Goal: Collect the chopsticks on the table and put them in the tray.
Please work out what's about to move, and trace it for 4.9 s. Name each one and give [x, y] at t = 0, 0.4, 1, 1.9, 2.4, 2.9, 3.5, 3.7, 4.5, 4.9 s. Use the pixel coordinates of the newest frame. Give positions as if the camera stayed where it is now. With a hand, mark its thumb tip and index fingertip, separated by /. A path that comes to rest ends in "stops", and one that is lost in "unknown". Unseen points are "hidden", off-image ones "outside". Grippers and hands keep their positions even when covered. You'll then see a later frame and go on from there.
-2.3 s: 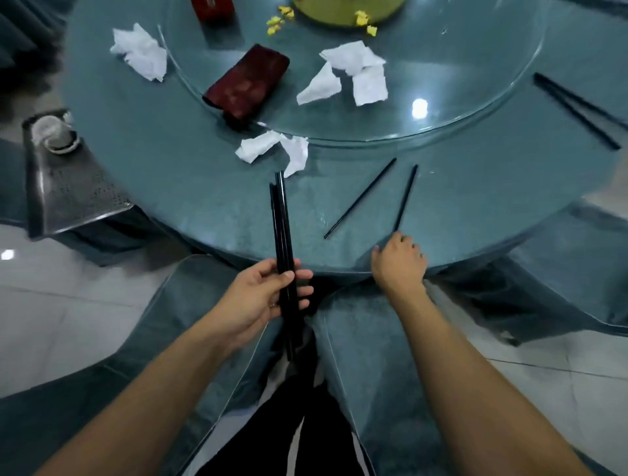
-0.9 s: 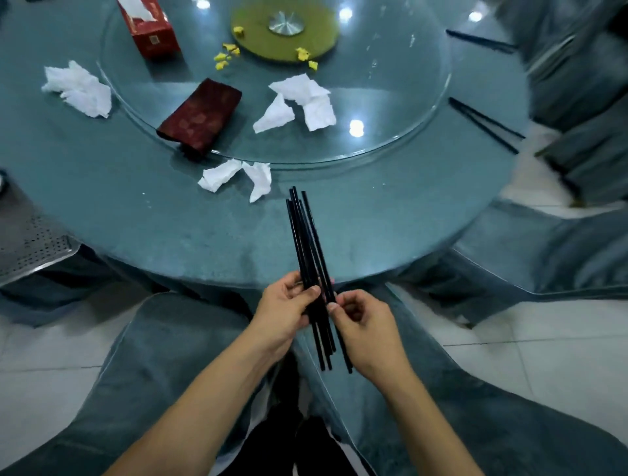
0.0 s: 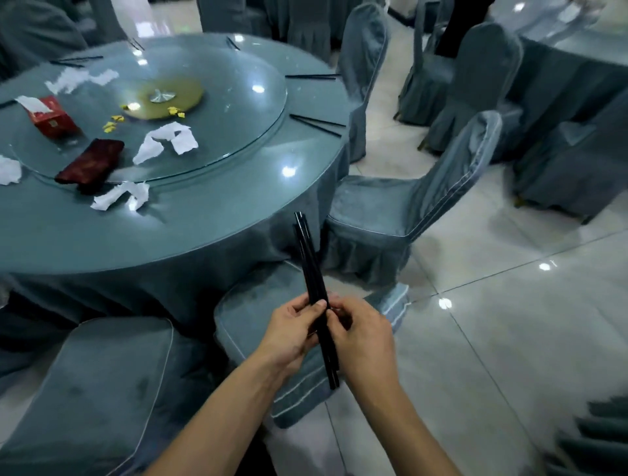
bundle of black chopsticks: [316, 297] [396, 295] [469, 192] [468, 122] [431, 95] [429, 74] [409, 82] [391, 94] [352, 135] [349, 132]
left hand: [325, 306]/[333, 295] [405, 298]/[410, 289] [475, 201]/[481, 192] [471, 123]/[472, 116] [437, 94]/[433, 89] [436, 63]/[429, 70] [397, 77]/[401, 77] [380, 90]/[384, 89] [351, 131]/[347, 128] [351, 129]/[344, 125]
right hand: [328, 311]/[324, 300] [411, 316]/[404, 297] [491, 217]/[486, 200] [494, 104]/[488, 101] [447, 81]/[443, 84] [405, 66]/[409, 75] [386, 70]/[389, 85] [370, 84]/[374, 96] [327, 130]/[323, 128] [336, 132]/[338, 133]

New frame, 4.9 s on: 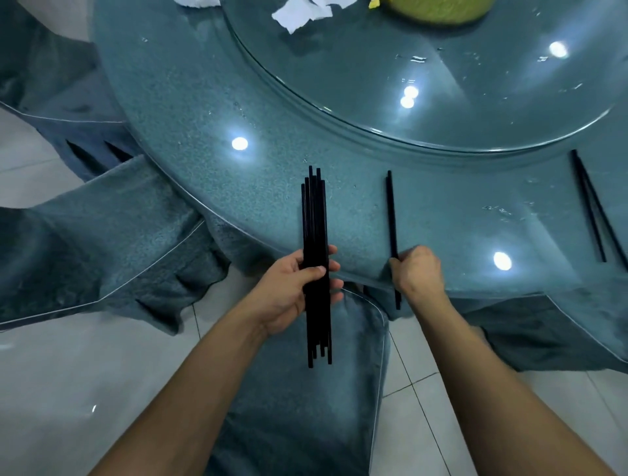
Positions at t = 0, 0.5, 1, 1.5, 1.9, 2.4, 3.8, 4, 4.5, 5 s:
bundle of black chopsticks: [316, 267] [388, 312] outside outside outside outside outside outside outside outside
pair of black chopsticks: [394, 238] [404, 326] hidden hidden hidden hidden hidden hidden hidden hidden
pair of black chopsticks: [597, 208] [597, 208] [597, 208] [597, 208] [597, 208] [597, 208] outside outside hidden hidden
left hand: [324, 272]/[336, 255] [390, 310]/[402, 293] outside outside outside outside outside outside outside outside
right hand: [394, 261]/[402, 268] [411, 361]/[412, 361] outside outside outside outside outside outside outside outside

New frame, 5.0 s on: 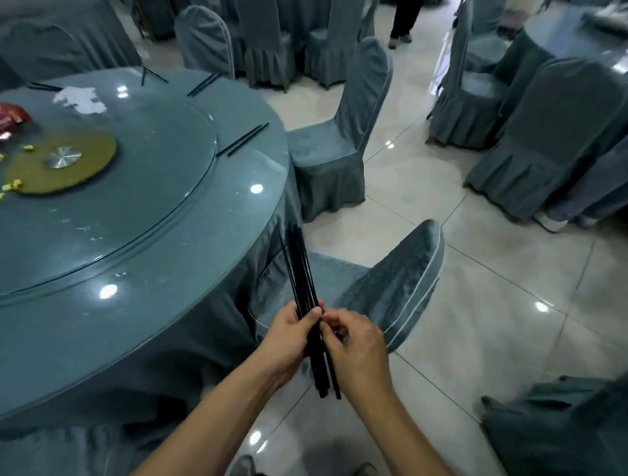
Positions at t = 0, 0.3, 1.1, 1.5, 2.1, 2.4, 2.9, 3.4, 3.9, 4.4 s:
bundle of black chopsticks: [309, 310] [365, 296] [409, 185] [407, 146] [366, 123] [337, 115] [295, 103] [280, 106] [279, 110] [307, 87]
pair of black chopsticks: [242, 139] [242, 139] [242, 139] [242, 139] [242, 139] [242, 139] [242, 139] [246, 143] [259, 126] [321, 80]
left hand: [319, 309]/[326, 305] [375, 290]/[374, 285] [414, 181]/[416, 179] [409, 143]/[409, 141] [367, 121]/[366, 119] [339, 111]/[336, 111] [297, 101]/[294, 102] [282, 102]/[279, 109] [282, 108]/[279, 109] [311, 87]/[312, 85]
right hand: [321, 325]/[319, 318] [415, 295]/[410, 289] [452, 182]/[444, 165] [432, 135]/[421, 125] [376, 109]/[365, 106] [347, 101]/[336, 99] [273, 113]/[263, 113] [247, 141]/[240, 141] [260, 123]/[255, 127] [323, 82]/[318, 82]

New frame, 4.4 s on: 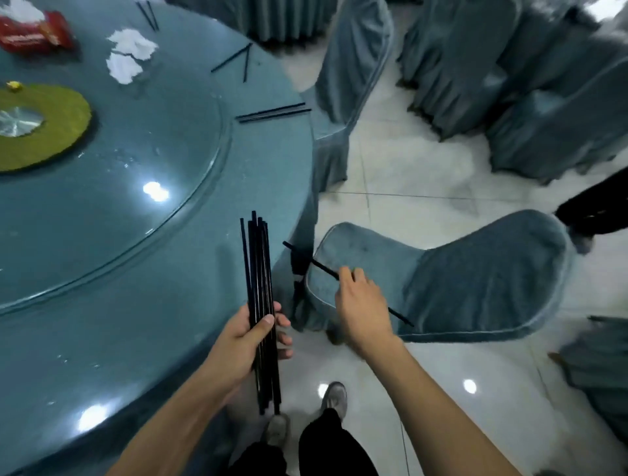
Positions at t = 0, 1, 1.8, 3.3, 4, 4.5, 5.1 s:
bundle of black chopsticks: [262, 314] [546, 300] [562, 188] [405, 86] [316, 96] [285, 100] [264, 60]
pair of black chopsticks: [347, 283] [610, 284] [579, 167] [384, 67] [276, 92] [278, 115] [269, 66]
pair of black chopsticks: [273, 113] [273, 113] [273, 113] [273, 113] [273, 113] [276, 118] [273, 66]
left hand: [269, 319]/[279, 312] [556, 299]/[553, 293] [567, 184]/[565, 182] [406, 82]/[401, 81] [317, 91]/[313, 93] [286, 94]/[282, 97] [266, 56]/[263, 56]
right hand: [346, 290]/[344, 278] [601, 283]/[592, 276] [573, 167]/[566, 164] [385, 68]/[380, 70] [282, 101]/[274, 95] [278, 111]/[273, 114] [271, 66]/[269, 66]

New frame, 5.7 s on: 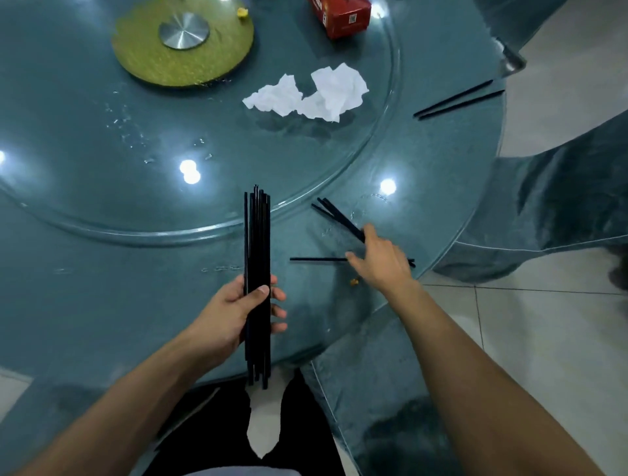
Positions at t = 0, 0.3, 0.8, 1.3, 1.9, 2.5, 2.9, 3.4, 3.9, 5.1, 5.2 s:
bundle of black chopsticks: [258, 287] [258, 291] [259, 297] [256, 347] outside outside outside outside outside outside outside
pair of black chopsticks: [365, 238] [364, 236] [359, 247] [384, 306] outside outside outside outside outside outside outside
left hand: [267, 289]/[277, 285] [268, 291]/[278, 286] [269, 297]/[278, 291] [268, 349]/[280, 345] outside outside outside outside outside outside outside
right hand: [348, 252]/[365, 238] [344, 251]/[357, 231] [356, 249]/[357, 241] [378, 305]/[385, 307] outside outside outside outside outside outside outside

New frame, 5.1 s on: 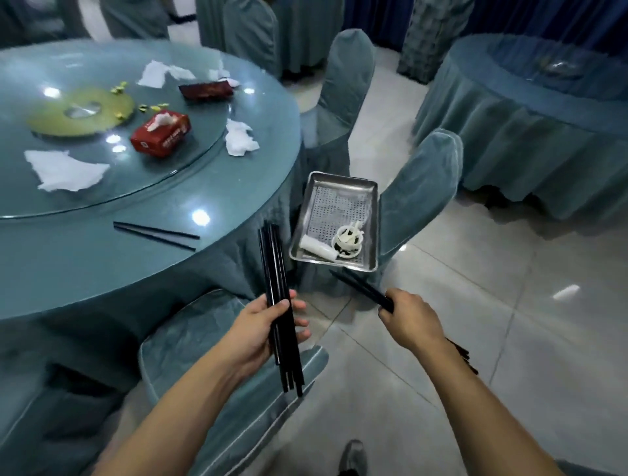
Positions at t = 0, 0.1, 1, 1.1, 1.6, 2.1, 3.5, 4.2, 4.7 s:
bundle of black chopsticks: [282, 309] [289, 294] [177, 271] [172, 267] [172, 258] [184, 260] [328, 213] [314, 215] [315, 212]
pair of black chopsticks: [400, 314] [396, 288] [211, 217] [190, 214] [158, 231] [175, 234] [344, 202] [322, 215] [320, 212]
pair of black chopsticks: [156, 235] [156, 235] [156, 235] [156, 235] [159, 238] [176, 237] hidden hidden hidden
left hand: [289, 303]/[298, 295] [296, 289]/[303, 283] [181, 264]/[184, 258] [176, 261]/[178, 255] [170, 250]/[170, 248] [182, 253]/[181, 251] [330, 212]/[331, 212] [315, 222]/[311, 222] [313, 219]/[307, 211]
right hand: [381, 307]/[384, 304] [377, 286]/[375, 278] [200, 222]/[205, 221] [181, 219]/[185, 218] [156, 240]/[161, 225] [178, 236]/[181, 230] [339, 202]/[337, 203] [315, 213]/[318, 216] [319, 219]/[319, 218]

